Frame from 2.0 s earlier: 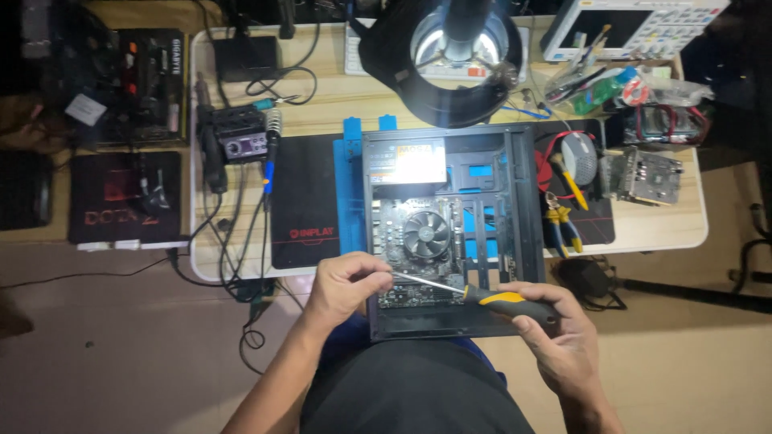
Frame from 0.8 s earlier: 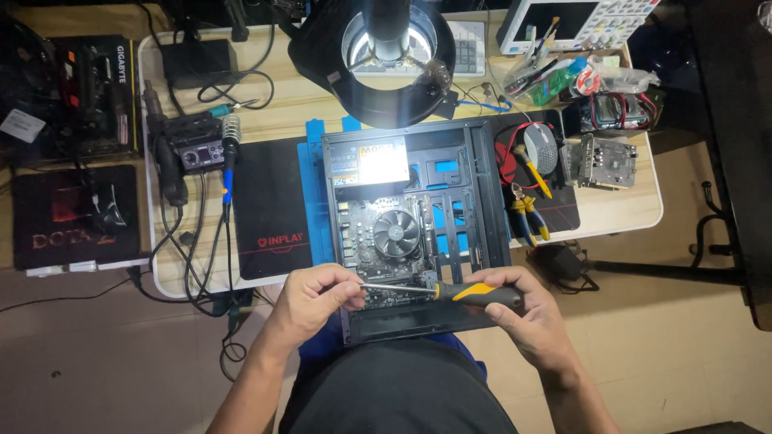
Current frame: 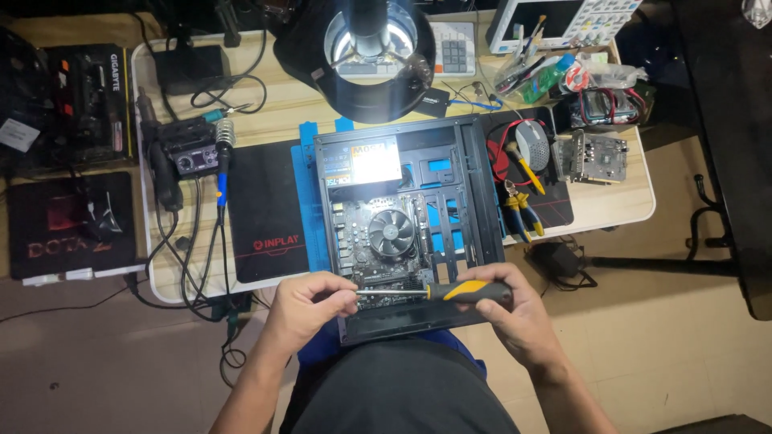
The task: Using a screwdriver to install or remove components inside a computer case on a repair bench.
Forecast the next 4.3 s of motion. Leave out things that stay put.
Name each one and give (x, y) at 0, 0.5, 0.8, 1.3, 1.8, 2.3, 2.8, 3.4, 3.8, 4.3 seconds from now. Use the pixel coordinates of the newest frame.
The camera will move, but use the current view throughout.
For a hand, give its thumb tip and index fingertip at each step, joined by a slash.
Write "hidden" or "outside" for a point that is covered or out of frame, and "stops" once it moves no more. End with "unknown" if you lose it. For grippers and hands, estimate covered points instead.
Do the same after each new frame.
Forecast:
black and yellow screwdriver: (449, 292) (447, 286) (480, 255) (444, 183) (431, 181) (428, 182) stops
left hand: (354, 294)/(358, 294) (359, 303)/(359, 291) (333, 274)/(340, 251) (352, 291)/(327, 265) (351, 289)/(327, 266) (350, 290)/(327, 267) (350, 290)/(326, 267) (350, 291)/(327, 266) (350, 293)/(330, 271) (317, 209)/(320, 199)
right hand: (481, 302)/(479, 282) (482, 288)/(478, 271) (519, 266)/(520, 243) (447, 191)/(451, 166) (431, 187)/(429, 166) (429, 189)/(427, 168) (428, 190)/(422, 177) (421, 185)/(433, 179) stops

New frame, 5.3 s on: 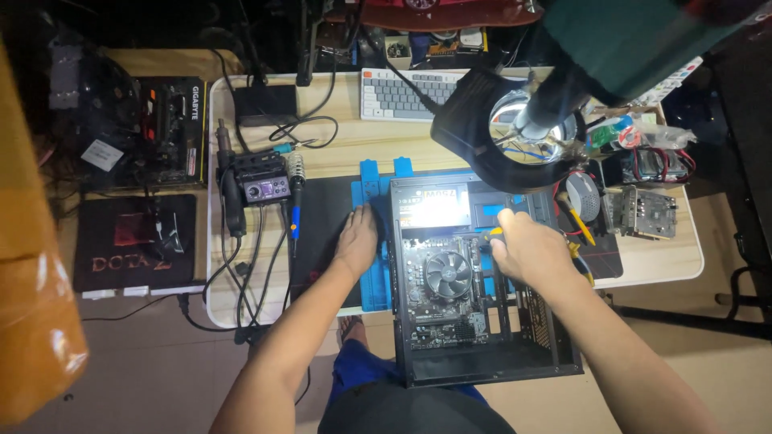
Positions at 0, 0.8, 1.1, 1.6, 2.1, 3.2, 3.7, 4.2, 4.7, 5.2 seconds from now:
black and yellow screwdriver: (496, 234) (491, 227) (486, 227) (488, 231) (483, 231) (486, 227) (488, 226) (515, 232) (520, 340) (517, 345)
left hand: (368, 237)/(370, 217) (367, 203)/(368, 205) (364, 203)/(364, 204) (383, 251)/(389, 256) (379, 255)/(384, 255) (399, 329)/(401, 329) (391, 332)/(389, 326) (388, 336)/(383, 326) (406, 318)/(405, 309) (412, 318)/(414, 309)
right hand: (495, 243)/(506, 227) (487, 238)/(495, 223) (485, 235)/(494, 224) (484, 239)/(492, 224) (483, 237)/(489, 223) (482, 232)/(497, 221) (483, 231)/(504, 221) (509, 239)/(531, 235) (569, 357)/(557, 336) (564, 366)/(552, 344)

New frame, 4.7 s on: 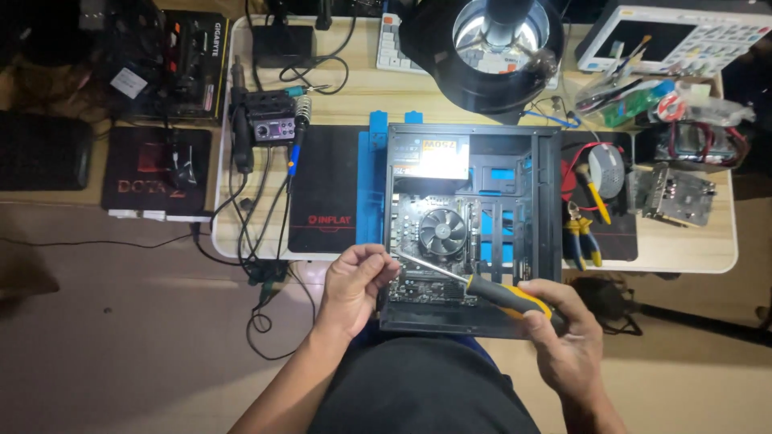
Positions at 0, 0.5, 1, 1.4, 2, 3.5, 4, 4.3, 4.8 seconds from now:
black and yellow screwdriver: (486, 289) (482, 294) (487, 296) (485, 299) (497, 294) (407, 279) (395, 280) (391, 288) hidden
left hand: (380, 259)/(382, 251) (385, 258)/(390, 251) (390, 258)/(391, 252) (392, 265)/(390, 259) (366, 277)/(361, 251) (400, 314)/(384, 289) (398, 315)/(382, 292) (395, 307)/(375, 275) (395, 298)/(381, 270)
right hand: (531, 311)/(525, 291) (524, 319)/(519, 298) (530, 313)/(523, 293) (525, 311)/(518, 287) (543, 308)/(541, 284) (411, 294)/(405, 275) (398, 289)/(393, 279) (393, 295)/(392, 272) (395, 296)/(394, 275)

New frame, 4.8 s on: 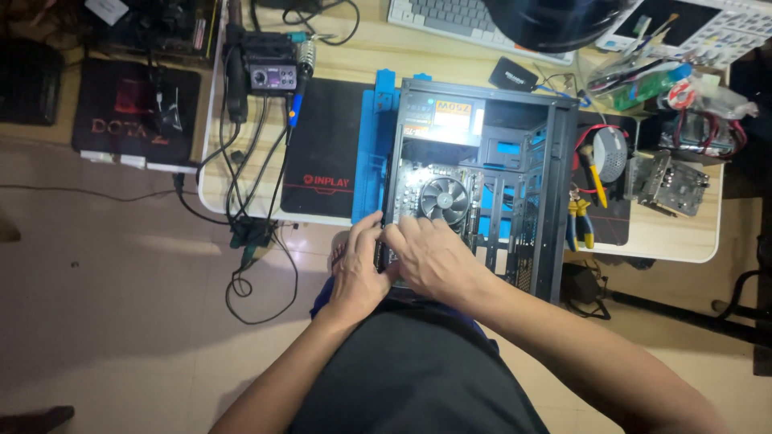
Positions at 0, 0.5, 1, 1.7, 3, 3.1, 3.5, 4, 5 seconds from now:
open black computer case: (480, 197) (483, 203) (492, 205) (489, 211) (479, 207) (476, 205) (478, 204) (475, 201) (482, 201)
left hand: (398, 265)/(387, 234) (387, 258)/(390, 226) (398, 251)/(393, 218) (405, 253)/(398, 226) (395, 265)/(395, 233) (396, 264)/(396, 236) (390, 249)/(393, 234) (393, 251)/(392, 232) (398, 257)/(400, 246)
right hand: (398, 262)/(398, 241) (389, 258)/(398, 239) (389, 250)/(396, 233) (391, 252)/(403, 238) (390, 259)/(399, 244) (395, 256)/(401, 245) (386, 262)/(405, 251) (384, 252)/(403, 251) (434, 240)/(432, 231)

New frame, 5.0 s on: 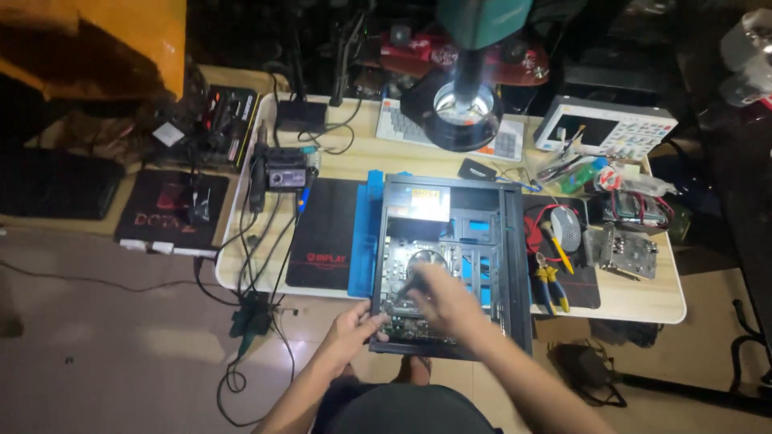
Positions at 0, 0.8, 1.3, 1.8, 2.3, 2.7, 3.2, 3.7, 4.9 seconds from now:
black and yellow screwdriver: (413, 285) (405, 230) (406, 229) (408, 226) (390, 219) (392, 218) (395, 217) (395, 220) (581, 297)
left hand: (383, 315)/(386, 307) (380, 318)/(383, 304) (381, 318)/(383, 303) (381, 318)/(384, 304) (380, 314)/(382, 304) (382, 317)/(383, 315) (383, 316)/(386, 302) (381, 317)/(384, 303) (403, 312)/(406, 297)
right hand: (411, 294)/(408, 287) (408, 237)/(402, 225) (409, 237)/(404, 223) (408, 232)/(409, 222) (396, 235)/(393, 229) (405, 235)/(402, 233) (398, 235)/(412, 229) (391, 226)/(405, 219) (628, 261)/(600, 268)

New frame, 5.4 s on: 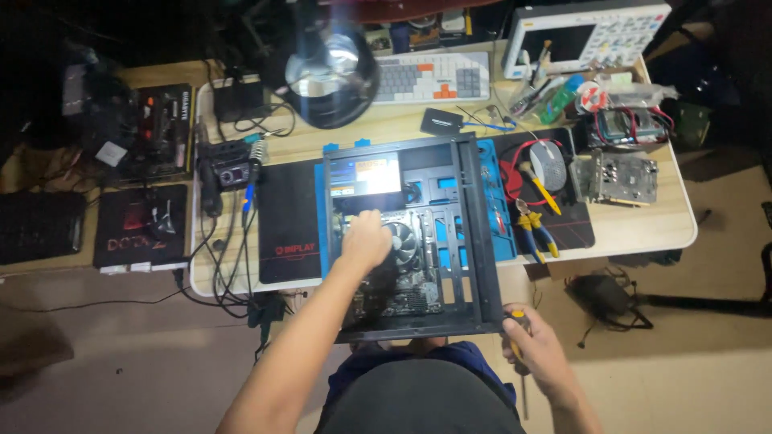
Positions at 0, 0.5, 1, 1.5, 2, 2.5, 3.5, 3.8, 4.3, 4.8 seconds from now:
black and yellow screwdriver: (519, 347) (529, 344) (527, 322) (516, 324) (510, 324) (510, 314) (515, 313) (523, 333) (584, 292) (575, 237)
open black computer case: (410, 239) (408, 238) (410, 237) (410, 241) (397, 239) (397, 236) (398, 233) (393, 232) (383, 236) (391, 232)
left hand: (380, 227)/(379, 227) (401, 228)/(392, 211) (346, 271)/(306, 252) (341, 300)/(340, 280) (338, 307)/(341, 287) (340, 306)/(343, 283) (342, 298)/(342, 281) (348, 289)/(343, 283) (347, 285)/(340, 278) (347, 298)/(336, 298)
right hand: (506, 321)/(502, 314) (509, 323)/(501, 316) (503, 303)/(500, 289) (476, 315)/(495, 299) (473, 305)/(493, 293) (475, 297)/(491, 291) (494, 296)/(505, 281) (515, 322)/(514, 315) (605, 299)/(614, 291) (587, 241)/(594, 239)

